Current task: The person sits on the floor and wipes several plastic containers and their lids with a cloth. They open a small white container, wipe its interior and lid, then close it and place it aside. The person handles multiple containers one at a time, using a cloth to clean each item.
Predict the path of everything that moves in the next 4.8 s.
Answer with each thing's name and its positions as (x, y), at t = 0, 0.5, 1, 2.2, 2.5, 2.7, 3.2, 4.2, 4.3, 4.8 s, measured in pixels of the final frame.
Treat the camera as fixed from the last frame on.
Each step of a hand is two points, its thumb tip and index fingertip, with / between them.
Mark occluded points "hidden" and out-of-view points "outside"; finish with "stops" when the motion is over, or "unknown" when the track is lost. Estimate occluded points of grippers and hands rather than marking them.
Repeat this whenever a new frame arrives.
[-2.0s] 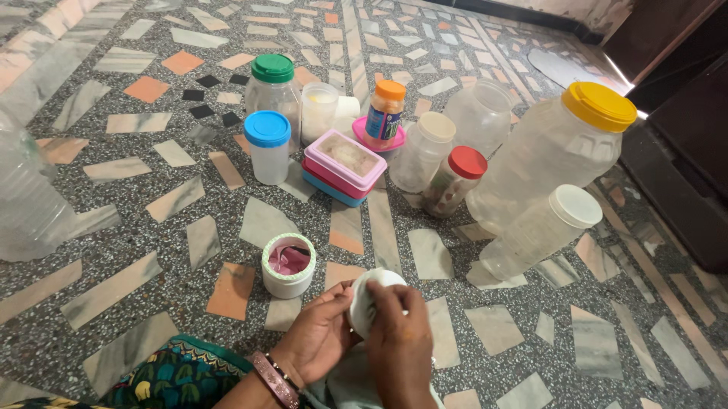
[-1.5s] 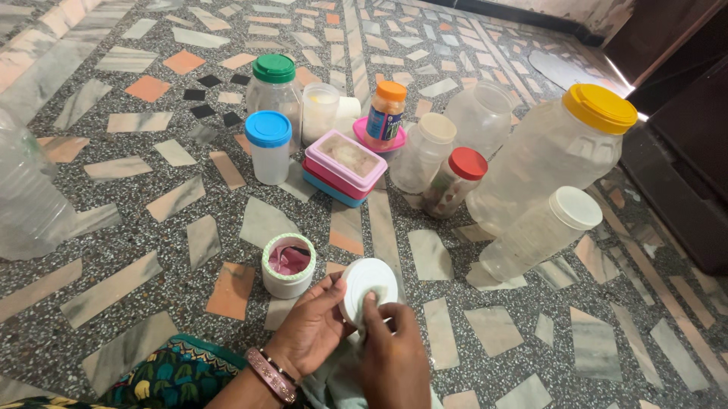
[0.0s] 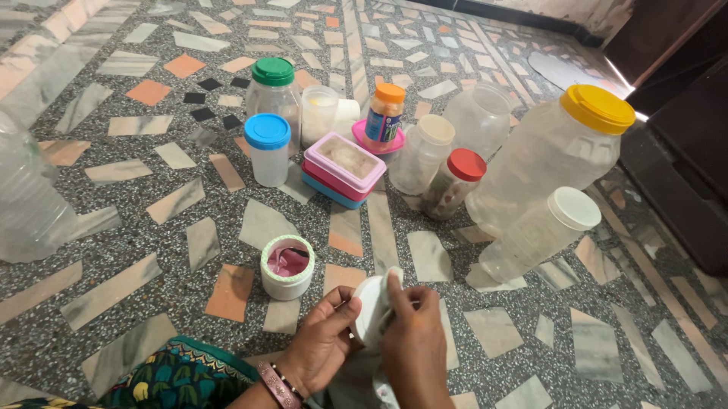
round white lid: (371, 309) (365, 307) (373, 317) (365, 312) (384, 308) (373, 316) (375, 308) (384, 315) (377, 315) (372, 312)
left hand: (355, 299)/(360, 296) (371, 319)/(377, 304) (373, 332)/(383, 319) (371, 332)/(385, 323) (375, 330)/(382, 325) (375, 337)/(385, 331) (378, 329)/(388, 319) (374, 319)/(392, 315) (377, 327)/(393, 319) (376, 329)/(385, 318)
right hand: (394, 319)/(389, 274) (384, 303)/(382, 274) (402, 294)/(385, 280) (396, 292)/(386, 299) (425, 296)/(403, 301) (412, 292)/(396, 308) (426, 297)/(396, 306) (434, 292)/(408, 310) (424, 295)/(411, 314) (421, 292)/(396, 295)

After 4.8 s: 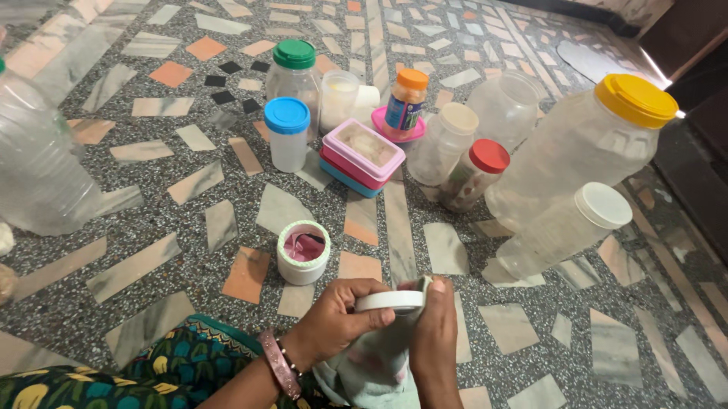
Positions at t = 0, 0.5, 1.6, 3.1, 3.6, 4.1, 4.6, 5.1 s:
pale green cloth: (373, 359) (371, 359) (370, 357) (373, 363) (373, 369) (372, 369) (362, 375) (377, 360)
right hand: (439, 282)/(413, 284) (421, 285)/(400, 269) (425, 301)/(403, 275) (411, 308)/(393, 272) (409, 318)/(384, 277) (412, 328)/(385, 277) (397, 308)/(390, 264) (436, 292)/(407, 262)

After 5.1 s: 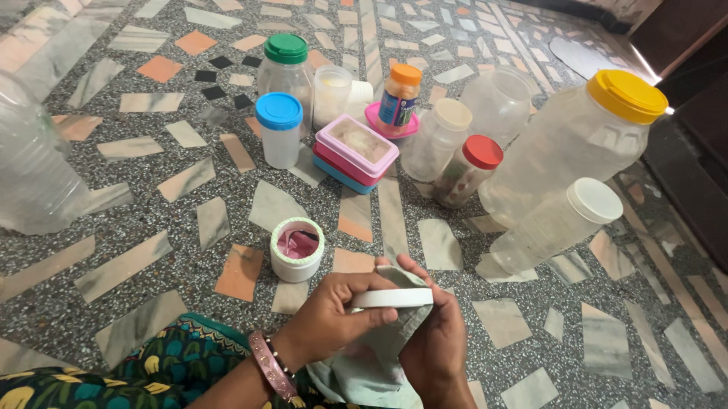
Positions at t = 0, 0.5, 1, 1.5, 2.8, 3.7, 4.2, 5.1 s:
round white lid: (391, 298) (376, 294) (377, 302) (371, 297) (375, 302) (377, 304) (377, 296) (377, 285)
pale green cloth: (371, 356) (364, 362) (377, 356) (361, 370) (367, 368) (368, 364) (366, 359) (374, 368)
left hand: (393, 318)/(402, 304) (387, 312)/(390, 306) (383, 316)/(393, 307) (374, 303)/(385, 286) (377, 307)/(380, 300) (379, 308)/(380, 300) (384, 308)/(389, 296) (382, 327)/(392, 292)
right hand: (430, 287)/(400, 258) (404, 323)/(402, 255) (421, 281)/(395, 265) (393, 291)/(387, 272) (399, 307)/(381, 268) (399, 309)/(380, 268) (410, 295)/(392, 255) (401, 298)/(389, 290)

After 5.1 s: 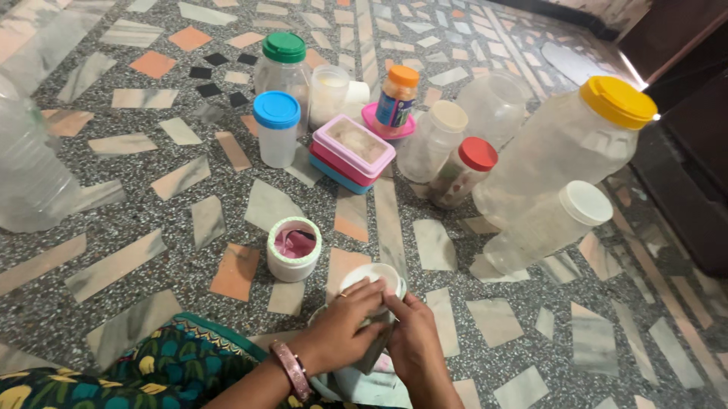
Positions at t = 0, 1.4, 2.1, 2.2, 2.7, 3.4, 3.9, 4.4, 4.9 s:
round white lid: (373, 284) (408, 308) stops
small opaque white jar: (293, 250) (336, 276) (353, 296) (361, 296) (355, 275) (355, 291) (343, 288) (336, 288) (320, 289)
pale green cloth: (370, 366) (346, 268) (343, 344) (339, 342) (341, 338) (348, 343) (335, 349) (334, 350) (317, 352)
left hand: (378, 325)/(388, 290) (325, 289)/(325, 278) (332, 314)/(321, 301) (335, 309)/(325, 299) (346, 317)/(325, 295) (337, 313)/(331, 310) (330, 304)/(315, 241) (333, 294)/(332, 256) (320, 278)/(327, 269)
right hand: (397, 296)/(385, 289) (326, 308)/(336, 261) (404, 269)/(370, 264) (410, 273)/(373, 267) (418, 286)/(377, 259) (414, 274)/(378, 260) (394, 280)/(353, 274) (387, 282)/(361, 269) (314, 311)/(350, 261)

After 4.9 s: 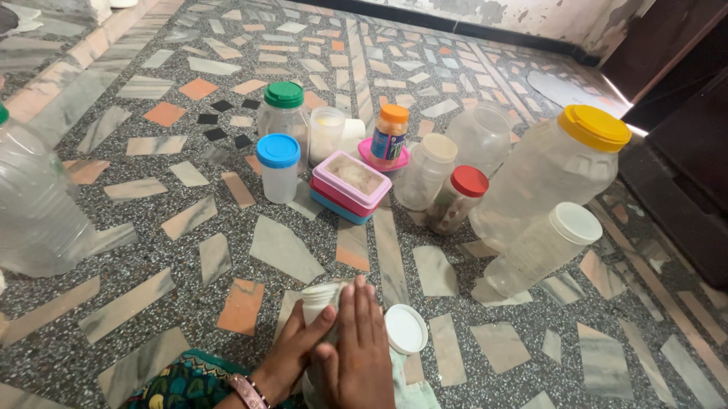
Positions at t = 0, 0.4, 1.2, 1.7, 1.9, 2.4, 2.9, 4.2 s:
small opaque white jar: (325, 318) (344, 327) (323, 322) (331, 322) (333, 324) (321, 322) (341, 324) (331, 314)
pale green cloth: (324, 381) (353, 382) (327, 379) (336, 390) (335, 393) (321, 385) (347, 386) (330, 388)
left hand: (325, 308)/(332, 299) (326, 322)/(336, 296) (330, 316)/(331, 289) (337, 323)/(331, 287) (339, 325)/(333, 287) (329, 310)/(324, 293) (345, 333)/(331, 277) (336, 324)/(320, 270)
right hand: (320, 340)/(353, 289) (394, 297)/(358, 293) (352, 328)/(365, 291) (376, 309)/(354, 298) (376, 317)/(364, 292) (343, 327)/(345, 296) (385, 310)/(384, 308) (348, 327)/(361, 302)

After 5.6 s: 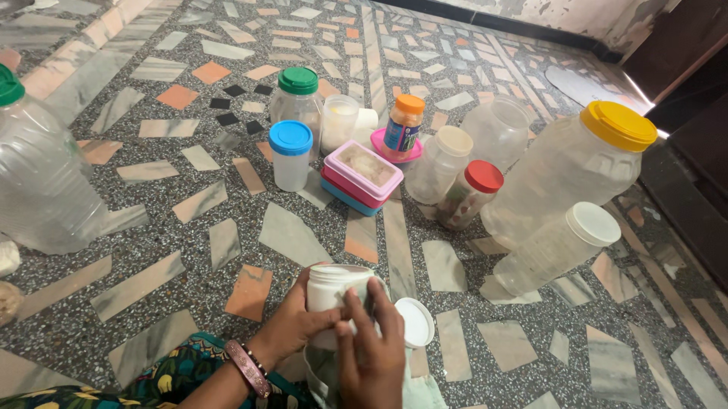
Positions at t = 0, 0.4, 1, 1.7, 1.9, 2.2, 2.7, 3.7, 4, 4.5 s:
small opaque white jar: (337, 303) (335, 307) (345, 311) (346, 304) (346, 304) (338, 307) (332, 303) (318, 299) (320, 298) (334, 315)
pale green cloth: (328, 370) (334, 374) (336, 378) (338, 373) (342, 374) (343, 376) (335, 373) (397, 380) (400, 369) (373, 377)
left hand: (343, 310)/(334, 266) (339, 311)/(331, 268) (347, 317)/(344, 272) (344, 302)/(333, 263) (331, 296)/(339, 271) (330, 307)/(335, 271) (334, 307)/(329, 276) (311, 292)/(318, 274) (319, 294)/(319, 284) (332, 317)/(339, 282)
right hand: (346, 325)/(352, 294) (360, 313)/(370, 276) (378, 303)/(359, 285) (367, 307)/(383, 276) (385, 303)/(381, 279) (375, 303)/(375, 277) (354, 316)/(355, 282) (371, 300)/(367, 272) (343, 320)/(366, 282) (384, 297)/(381, 271)

